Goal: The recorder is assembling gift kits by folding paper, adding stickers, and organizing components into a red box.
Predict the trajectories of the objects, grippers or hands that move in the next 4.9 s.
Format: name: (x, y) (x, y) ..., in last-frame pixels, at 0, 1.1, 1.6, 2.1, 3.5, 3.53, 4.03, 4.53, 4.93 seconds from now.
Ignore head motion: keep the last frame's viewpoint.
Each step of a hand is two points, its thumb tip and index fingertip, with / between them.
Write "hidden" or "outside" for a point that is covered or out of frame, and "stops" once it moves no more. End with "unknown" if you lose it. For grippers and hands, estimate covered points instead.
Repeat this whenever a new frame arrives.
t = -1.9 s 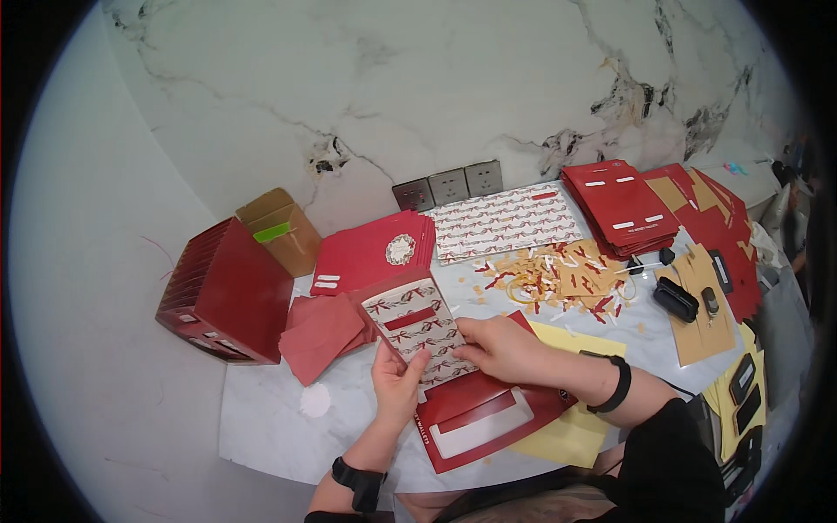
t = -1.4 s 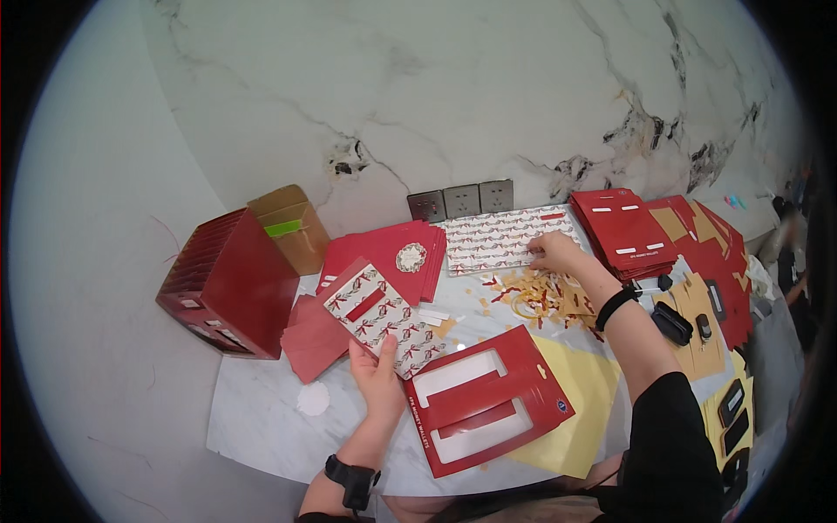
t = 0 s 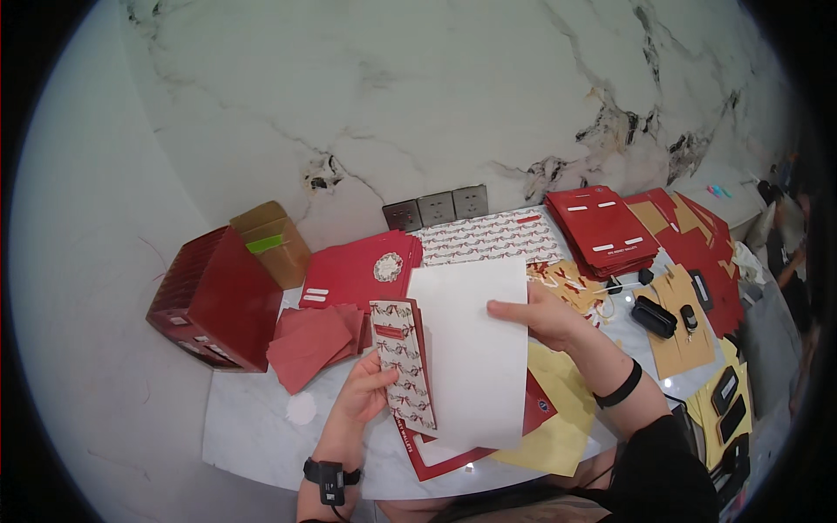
bundle of bow-patterned cards and red envelopes: (403, 366) (336, 370) (329, 379) (357, 377) (426, 384) (426, 384) (392, 342) (436, 361) (434, 363)
white bow-patterned card sheet: (468, 353) (437, 380) (437, 333) (417, 342) (440, 373) (438, 376) hidden hidden hidden
left hand: (394, 370)/(402, 342) (341, 369)/(357, 357) (325, 348)/(347, 375) (353, 381)/(365, 371) (420, 389)/(437, 357) (420, 391)/(438, 360) (399, 359)/(382, 330) (442, 384)/(445, 361) (427, 385)/(428, 371)
right hand: (490, 308)/(480, 296) (506, 396)/(455, 354) (503, 327)/(483, 304) (484, 338)/(459, 316) (442, 393)/(439, 364) (442, 395)/(440, 364) (452, 380)/(441, 322) (467, 372)/(463, 356) (468, 378)/(458, 366)

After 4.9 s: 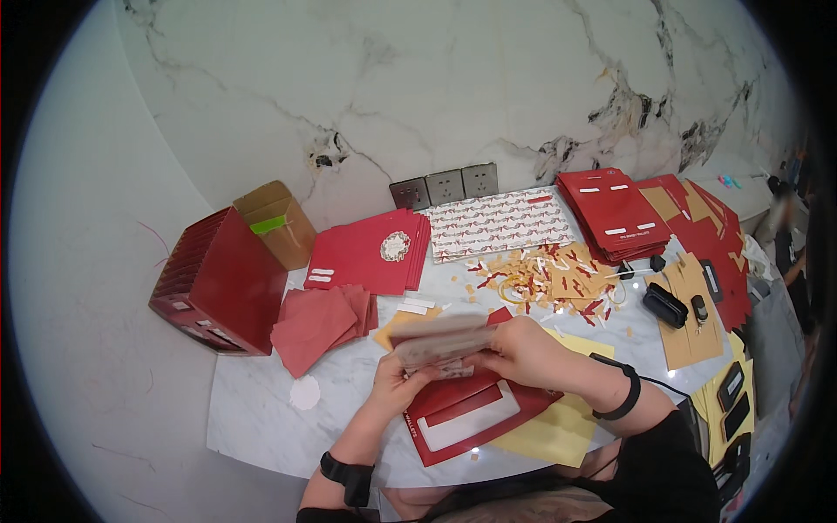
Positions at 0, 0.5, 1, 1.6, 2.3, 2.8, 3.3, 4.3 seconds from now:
bundle of bow-patterned cards and red envelopes: (442, 346) (470, 358) (478, 368) (585, 352) (555, 356) (544, 369) (513, 394) (484, 417)
red windowed packaging box: (468, 394) (468, 394) (468, 394) (466, 388) (482, 390) (482, 385) (491, 387) (492, 387)
left hand: (435, 369)/(436, 355) (447, 390)/(449, 355) (454, 395)/(459, 364) (470, 397)/(487, 360) (474, 394)/(493, 374) (476, 395)/(493, 369) (477, 400)/(494, 372) (482, 404)/(500, 379)
right hand: (477, 362)/(467, 350) (512, 341)/(491, 308) (514, 345)/(504, 319) (606, 327)/(594, 311) (571, 335)/(557, 324) (573, 352)/(565, 341) (553, 369)/(549, 361) (542, 398)/(525, 394)

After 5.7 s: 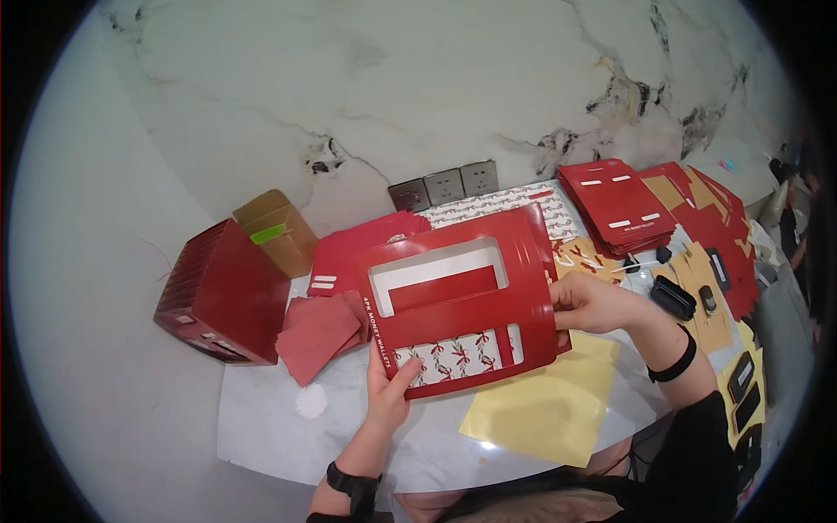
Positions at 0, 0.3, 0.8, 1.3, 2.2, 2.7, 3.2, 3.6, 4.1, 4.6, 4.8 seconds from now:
bundle of bow-patterned cards and red envelopes: (458, 357) (440, 350) (450, 360) (445, 347) (441, 341) (424, 347) (424, 373) (425, 389) (447, 368) (490, 413) (495, 409)
red windowed packaging box: (458, 306) (436, 297) (447, 309) (438, 301) (426, 295) (418, 290) (401, 344) (385, 379) (422, 311) (484, 378) (494, 380)
left hand: (409, 361)/(387, 323) (366, 347)/(375, 320) (423, 366)/(386, 327) (418, 352)/(391, 326) (380, 348)/(383, 327) (344, 345)/(376, 322) (315, 355)/(345, 318) (314, 358)/(333, 352) (330, 358)/(360, 326) (434, 396)/(434, 396) (433, 398)/(413, 408)
right hand: (538, 328)/(523, 330) (520, 311)/(508, 313) (522, 333)/(506, 326) (512, 306)/(506, 309) (497, 320)/(504, 285) (512, 309)/(497, 295) (495, 408)/(463, 392) (492, 417)/(470, 399) (523, 354)/(507, 333) (537, 356)/(536, 312) (527, 370)/(524, 335)

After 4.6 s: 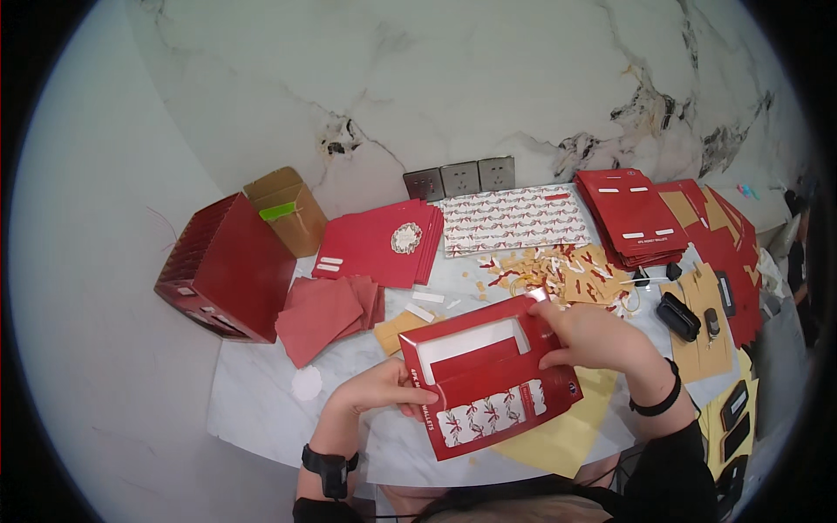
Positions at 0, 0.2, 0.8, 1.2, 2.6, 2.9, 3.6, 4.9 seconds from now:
red windowed packaging box: (487, 377) (496, 379) (496, 394) stops
red card with wreath emblem: (373, 243) (373, 243) (373, 243) (373, 243) (373, 243) (373, 243) (371, 249) (409, 220)
left hand: (435, 390)/(434, 389) (433, 391)/(411, 399) (477, 388)/(475, 382) (489, 398)/(479, 356) (498, 436)/(507, 371) (501, 432)/(507, 369) (505, 407)/(502, 355) (392, 316)/(353, 292)
right hand: (542, 360)/(546, 315) (531, 373)/(531, 337) (500, 390)/(496, 380) (497, 391)/(499, 381) (531, 428)/(526, 408) (524, 430)/(528, 409) (427, 265)/(446, 264) (496, 211)/(486, 209)

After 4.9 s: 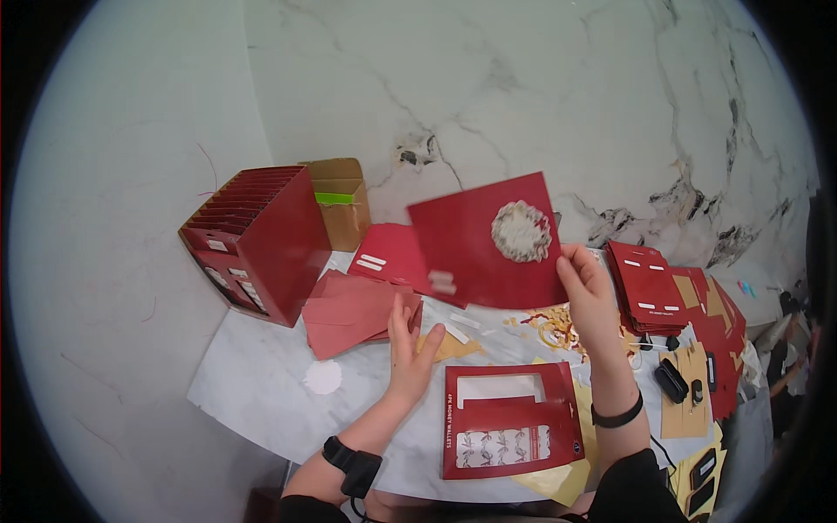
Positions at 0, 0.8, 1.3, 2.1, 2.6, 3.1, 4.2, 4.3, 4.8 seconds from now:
red card with wreath emblem: (487, 243) (459, 290) (458, 318) (448, 346) (411, 326) (307, 315) (286, 323) (287, 324) (293, 323)
pinkish-red envelopes: (351, 318) (351, 318) (351, 318) (351, 318) (351, 318) (360, 298) (357, 292) stops
left hand: (439, 327)/(400, 296) (431, 330)/(439, 310) (448, 337)/(455, 309) (427, 326)/(463, 311) (376, 301)/(421, 287) (319, 310)/(299, 290) (286, 308)/(274, 296) (287, 308)/(277, 297) (291, 309)/(285, 297)
right hand: (566, 256)/(556, 252) (520, 303)/(532, 266) (466, 355)/(490, 298) (460, 366)/(452, 342) (450, 355)/(450, 350) (395, 329)/(389, 311) (402, 307)/(401, 302) (405, 317)/(406, 312) (411, 310)/(414, 307)

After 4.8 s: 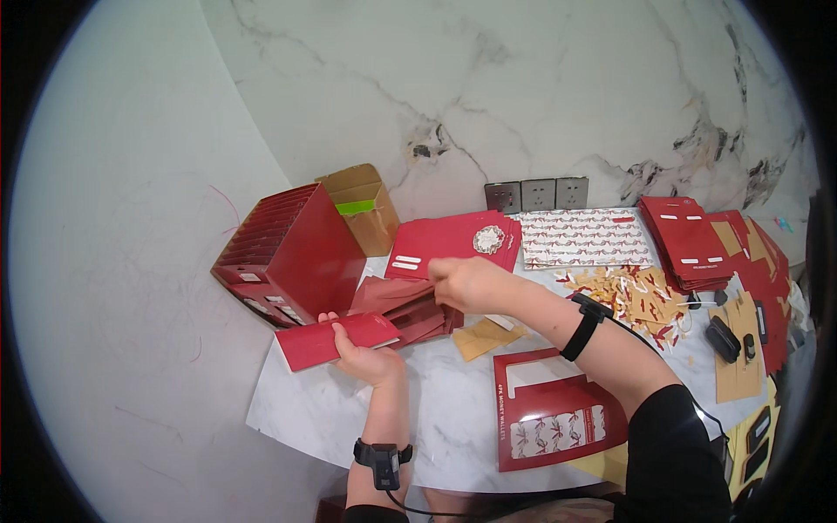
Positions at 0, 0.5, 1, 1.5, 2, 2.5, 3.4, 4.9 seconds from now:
red card with wreath emblem: (335, 340) (388, 329) (384, 334) hidden hidden hidden hidden hidden
pinkish-red envelopes: (392, 295) (382, 291) (391, 306) (402, 305) (413, 305) (419, 305) (384, 318) (474, 326)
red card with wreath emblem: (450, 243) (450, 243) (450, 243) (450, 243) (450, 243) (450, 243) (450, 249) (555, 276)
left hand: (330, 327)/(323, 316) (345, 317)/(375, 285) (365, 311)/(396, 283) (416, 314)/(422, 280) (426, 314)/(430, 276) (429, 306)/(443, 288) (390, 315)/(397, 303) (450, 340)/(484, 319)
right hand: (449, 306)/(451, 303) (436, 319)/(441, 314) (451, 321)/(449, 311) (463, 364)/(459, 355) (462, 300)/(460, 298) (461, 300)/(463, 298) (492, 261)/(507, 255) (569, 278)/(557, 262)

